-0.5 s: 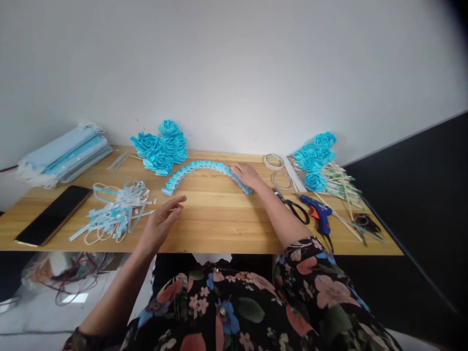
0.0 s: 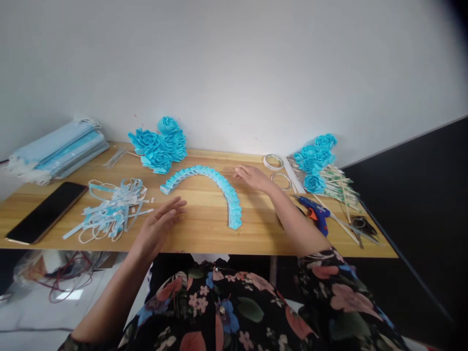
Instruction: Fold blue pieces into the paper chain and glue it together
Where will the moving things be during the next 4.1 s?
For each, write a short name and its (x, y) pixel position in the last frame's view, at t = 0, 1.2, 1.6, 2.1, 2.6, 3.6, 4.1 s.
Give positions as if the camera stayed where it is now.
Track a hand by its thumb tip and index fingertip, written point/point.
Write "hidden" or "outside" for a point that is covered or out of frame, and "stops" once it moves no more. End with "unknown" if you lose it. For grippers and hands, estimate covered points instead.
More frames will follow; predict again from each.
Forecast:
blue folded paper chain: (214, 175) (214, 175) (232, 201) (232, 200) (236, 195) (244, 184) (239, 178)
left hand: (177, 210)/(179, 199) (190, 187)/(193, 184) (184, 189)/(188, 184) (200, 171)/(204, 172) (226, 149)/(221, 141) (245, 146)/(248, 136) (239, 139)/(237, 125)
right hand: (236, 169)/(232, 175) (230, 177)/(222, 174) (212, 177)/(210, 178) (218, 172)/(216, 172) (242, 144)/(230, 146) (257, 123)/(251, 117) (261, 115)/(245, 115)

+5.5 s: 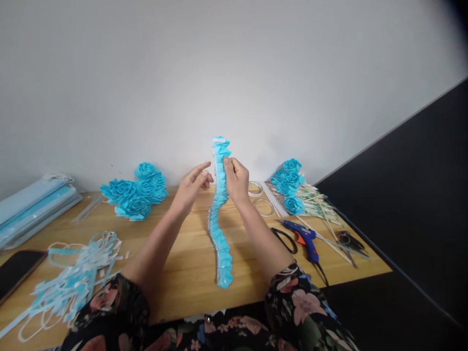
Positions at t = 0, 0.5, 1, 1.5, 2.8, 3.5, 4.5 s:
blue folded paper chain: (216, 212) (207, 214) (205, 215) (205, 218) (204, 220) (204, 218) (208, 217)
left hand: (207, 171)/(210, 164) (197, 163)/(199, 171) (191, 165)/(190, 174) (204, 172)/(202, 176) (201, 169)/(199, 177) (206, 171)/(203, 177) (200, 169)/(199, 179)
right hand: (225, 157)/(228, 174) (210, 165)/(215, 181) (213, 164)/(208, 182) (217, 164)/(213, 165) (217, 163)/(215, 175) (215, 165)/(216, 175) (215, 164)/(214, 179)

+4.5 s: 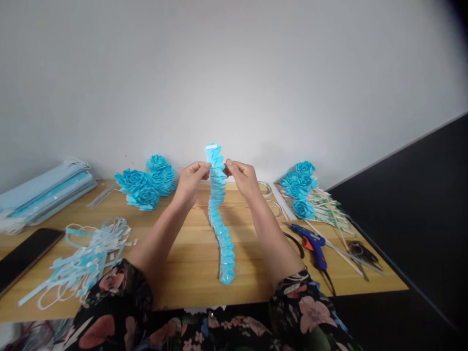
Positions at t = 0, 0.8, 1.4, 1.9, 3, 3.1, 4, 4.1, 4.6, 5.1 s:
blue folded paper chain: (215, 213) (218, 211) (219, 208) (220, 202) (220, 193) (219, 190) (217, 183) (216, 181) (219, 179) (216, 174)
left hand: (211, 164)/(209, 174) (214, 167)/(211, 174) (216, 167)/(214, 175) (211, 162)/(210, 173) (215, 168)/(211, 174) (212, 165)/(208, 172) (213, 165)/(208, 169) (211, 164)/(207, 168) (219, 172)/(216, 167) (213, 166)/(209, 162)
right hand: (226, 160)/(224, 175) (226, 161)/(226, 176) (225, 163)/(227, 174) (221, 167)/(222, 176) (227, 160)/(230, 177) (225, 162)/(228, 178) (224, 164)/(227, 178) (220, 168)/(224, 179) (223, 166)/(229, 178) (224, 164)/(220, 175)

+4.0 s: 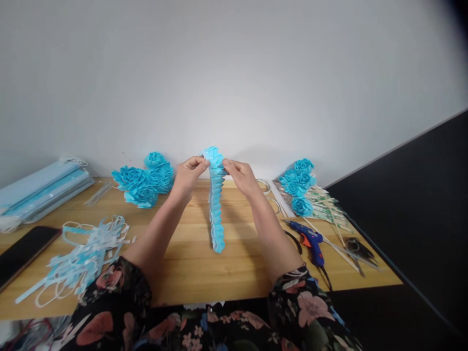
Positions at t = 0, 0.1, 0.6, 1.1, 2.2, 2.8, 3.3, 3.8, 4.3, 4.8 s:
blue folded paper chain: (216, 180) (215, 178) (218, 176) (215, 172) (213, 165) (215, 162) (214, 157) (212, 153) stops
left hand: (212, 162)/(207, 166) (210, 161)/(206, 166) (218, 169)/(215, 165) (212, 164)/(208, 159) (209, 162)/(204, 151) (212, 166)/(207, 149) (209, 160)/(204, 145) (212, 166)/(201, 141) (210, 163)/(205, 142) (216, 170)/(211, 147)

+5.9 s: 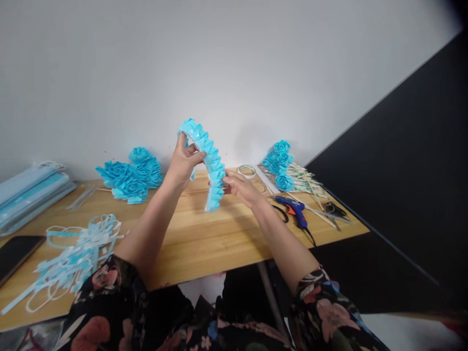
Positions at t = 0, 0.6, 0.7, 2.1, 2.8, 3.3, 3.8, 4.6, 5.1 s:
blue folded paper chain: (200, 137) (195, 144) (203, 175) (221, 200) (202, 185) stops
left hand: (209, 152)/(198, 129) (195, 157)/(194, 153) (196, 178)/(196, 178) (180, 180)/(187, 175) (196, 200)/(199, 203) (215, 206)/(210, 216) (214, 205)/(209, 213) (213, 201)/(210, 213) (213, 207)/(212, 212)
right hand: (221, 178)/(214, 178) (222, 188)/(216, 185) (226, 202)/(220, 199) (243, 218)/(236, 215) (225, 205)/(220, 203) (222, 202)/(218, 198) (222, 197)/(216, 198) (218, 207)/(216, 202) (217, 206)/(217, 204)

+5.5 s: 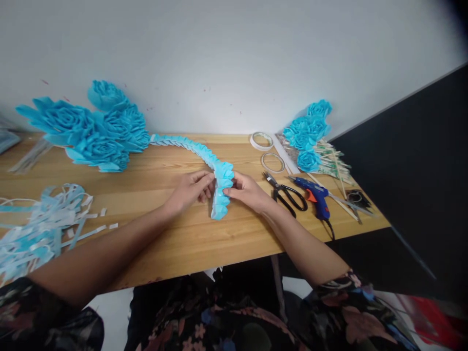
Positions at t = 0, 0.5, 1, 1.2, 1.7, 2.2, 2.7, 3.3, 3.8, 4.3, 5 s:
left hand: (217, 176)/(213, 188) (215, 172)/(212, 186) (215, 179)/(212, 188) (216, 184)/(216, 190) (215, 178)/(212, 187) (215, 178)/(210, 185) (210, 170)/(206, 177) (219, 185)/(212, 190) (215, 177)/(211, 183) stops
right hand: (223, 193)/(223, 184) (221, 194)/(218, 180) (228, 175)/(222, 183) (229, 172)/(226, 181) (226, 176)/(226, 180) (224, 180)/(224, 183) (221, 182)/(223, 188) (227, 174)/(226, 182) (220, 185)/(221, 187) stops

